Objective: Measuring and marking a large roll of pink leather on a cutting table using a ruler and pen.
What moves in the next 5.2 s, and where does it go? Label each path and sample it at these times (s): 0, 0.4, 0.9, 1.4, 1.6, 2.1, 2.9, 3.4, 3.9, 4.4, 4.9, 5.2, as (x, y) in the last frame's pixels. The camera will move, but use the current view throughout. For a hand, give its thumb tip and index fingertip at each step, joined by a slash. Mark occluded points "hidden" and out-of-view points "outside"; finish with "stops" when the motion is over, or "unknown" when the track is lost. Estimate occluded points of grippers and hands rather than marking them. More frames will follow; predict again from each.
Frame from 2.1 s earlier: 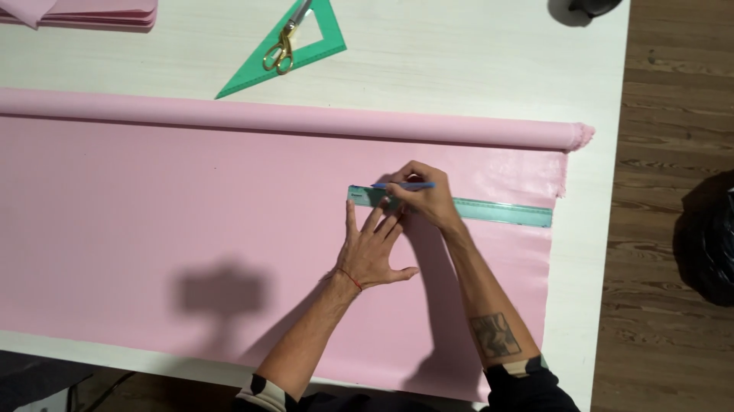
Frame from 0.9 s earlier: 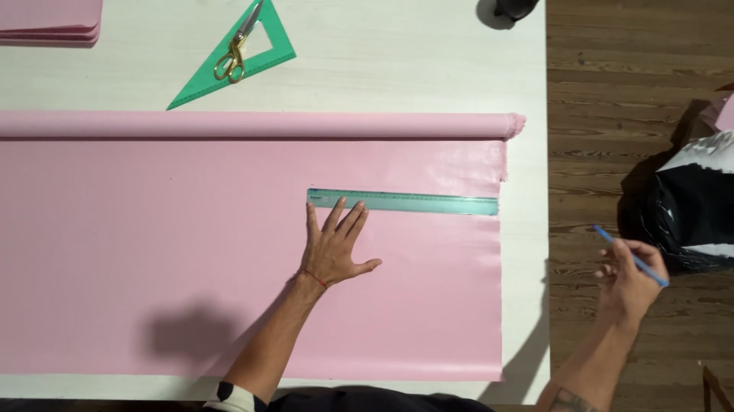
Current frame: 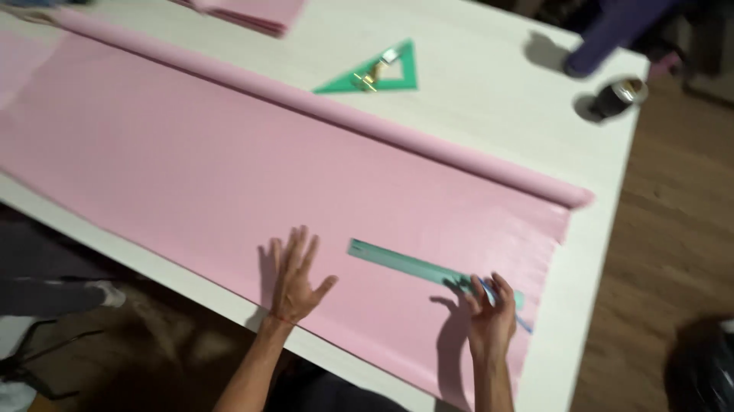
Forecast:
green straight ruler: (436, 272) (445, 273) (408, 259) (335, 236) (320, 210) (327, 185) (335, 186) (336, 184) (336, 186) (336, 185) (333, 182) (339, 187)
blue pen: (505, 306) (432, 296) (376, 272) (330, 269) (366, 276) (374, 249) (382, 252) (384, 251) (384, 252) (385, 250) (359, 209) (307, 158)
left hand: (334, 281)/(317, 236) (271, 284)/(250, 247) (274, 305)/(278, 261) (284, 262)/(289, 225) (276, 229)/(278, 196) (277, 216)/(282, 174) (285, 213)/(292, 171) (286, 213)/(292, 171) (287, 213)/(293, 172) (286, 212)/(292, 170) (286, 213)/(293, 171) (286, 213)/(291, 179)
right hand: (501, 291)/(493, 277) (421, 290)/(423, 268) (374, 268)/(379, 241) (328, 257)/(325, 238) (359, 262)/(365, 247) (367, 237)/(379, 226) (376, 237)/(390, 224) (376, 237)/(391, 224) (377, 237)/(391, 225) (378, 236)/(392, 224) (353, 194)/(355, 194) (297, 154)/(303, 154)

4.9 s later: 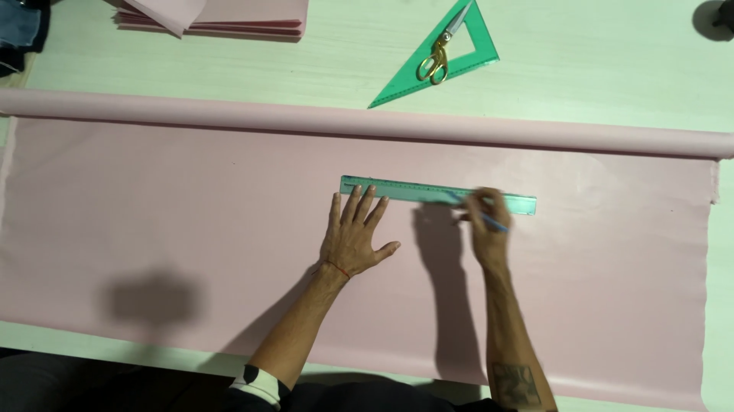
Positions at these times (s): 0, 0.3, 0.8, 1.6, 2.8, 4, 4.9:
green straight ruler: (438, 195) (444, 196) (436, 198) (387, 213) (317, 194) (320, 185) (314, 179)
blue pen: (482, 214) (397, 179) (496, 191) (585, 242) (435, 228) (433, 230) (404, 222)
left hand: (398, 246)/(384, 198) (398, 246)/(381, 205) (397, 250)/(382, 201) (352, 262)/(326, 236) (279, 234)/(254, 196) (288, 229)/(274, 186) (289, 228)/(274, 185)
right hand: (469, 200)/(467, 198) (386, 179)/(391, 176) (483, 192)/(489, 190) (591, 234)/(589, 227) (418, 228)/(417, 206) (425, 222)/(420, 202) (387, 193)/(391, 185)

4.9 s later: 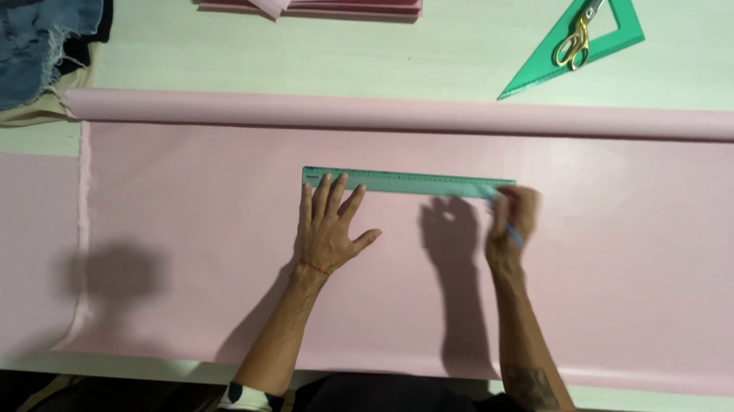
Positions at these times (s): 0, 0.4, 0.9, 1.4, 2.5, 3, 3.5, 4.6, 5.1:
green straight ruler: (409, 183) (425, 186) (406, 189) (413, 218) (411, 187) (411, 187) (411, 187) (412, 169) (251, 156)
blue pen: (510, 229) (376, 171) (466, 178) (626, 257) (614, 296) (604, 302) (608, 302) (456, 206) (372, 204)
roll of pink leather: (470, 227) (470, 227) (470, 227) (470, 227) (470, 227) (466, 211) (469, 204) (488, 177) (488, 177)
left hand: (379, 235)/(361, 189) (380, 238)/(356, 201) (378, 239)/(359, 193) (386, 269)/(367, 229) (346, 273)/(328, 239) (113, 72)/(55, 100) (94, 58)/(68, 56) (316, 264)/(299, 226) (270, 213)/(247, 167)
right hand: (490, 197)/(493, 188) (362, 173)/(366, 167) (450, 179)/(455, 177) (614, 239)/(612, 230) (583, 276)/(610, 269) (569, 286)/(603, 275) (575, 287)/(606, 280) (433, 211)/(440, 181) (359, 208)/(348, 181)

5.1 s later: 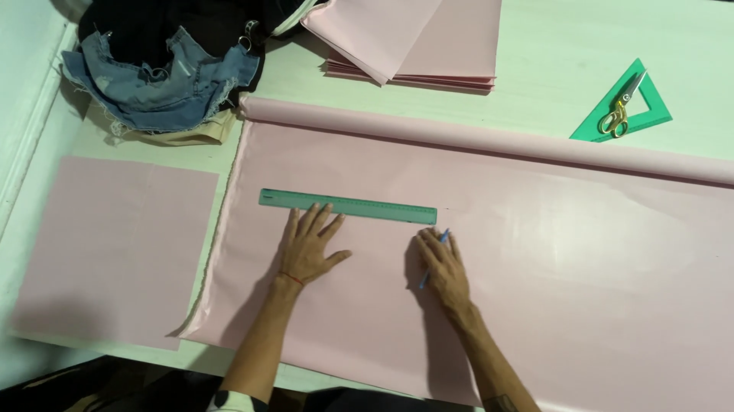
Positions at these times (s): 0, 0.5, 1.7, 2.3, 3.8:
green straight ruler: (347, 207) (342, 209) (304, 266) (314, 271) (294, 276)
blue pen: (435, 259) (439, 256) (414, 329) (425, 335) (359, 226)
left hand: (351, 254)/(341, 216) (338, 257)/(331, 218) (316, 301)/(311, 258) (315, 313)/(320, 253) (296, 311)/(301, 258)
right hand: (423, 261)/(418, 237) (426, 258)/(425, 231) (372, 359)/(400, 306) (382, 364)/(411, 313) (352, 218)/(359, 214)

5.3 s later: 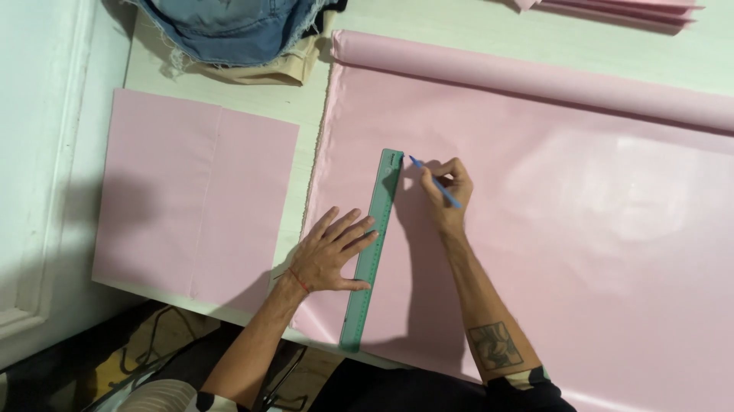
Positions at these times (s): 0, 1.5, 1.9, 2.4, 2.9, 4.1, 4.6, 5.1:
green straight ruler: (372, 250) (475, 204) (481, 191) (490, 194) (491, 190) (500, 188) stops
blue pen: (434, 181) (595, 264) (594, 265) (600, 272) (599, 268) (494, 181) (434, 155) (506, 172)
left hand: (370, 292)/(377, 233) (455, 247)/(451, 201) (460, 240)/(456, 194) (457, 225)/(441, 184) (462, 225)/(447, 184) stops
right hand: (425, 170)/(438, 181) (583, 250)/(580, 232) (581, 251)/(578, 229) (582, 256)/(586, 232) (583, 251)/(589, 228) (485, 180)/(487, 175) (426, 154)/(433, 152) (496, 174)/(502, 173)

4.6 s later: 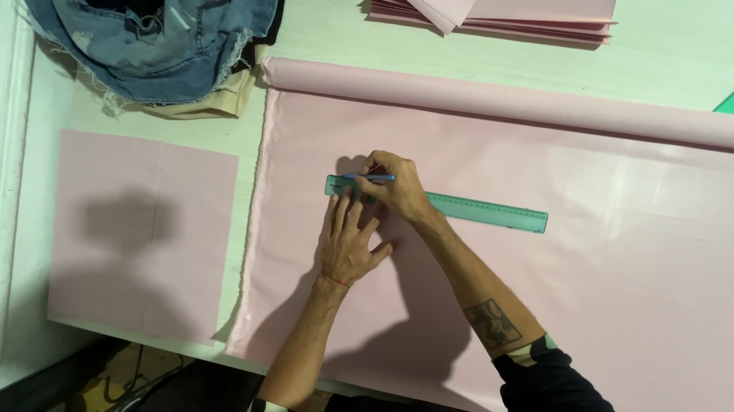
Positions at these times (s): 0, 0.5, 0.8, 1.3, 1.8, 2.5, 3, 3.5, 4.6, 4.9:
green straight ruler: (436, 204) (434, 204) (435, 206) (441, 207) (428, 211) (388, 199) (391, 201) (392, 199) stops
blue pen: (367, 177) (442, 190) (614, 222) outside outside (500, 251) (504, 261) (505, 258) (393, 184) (350, 173)
left hand: (399, 244)/(382, 209) (402, 244)/(384, 207) (405, 245)/(387, 208) (405, 241)/(391, 210) (393, 239)/(386, 213) (365, 239)/(347, 204) (366, 240)/(351, 205) (366, 236)/(351, 204) (361, 235)/(344, 203) (361, 233)/(344, 204)
right hand: (358, 178)/(367, 175) (432, 192)/(438, 191) (596, 220)/(604, 215) outside outside (475, 250)/(469, 225) (481, 250)/(473, 228) (482, 249)/(474, 225) (386, 185)/(392, 184) (348, 178)/(353, 172)

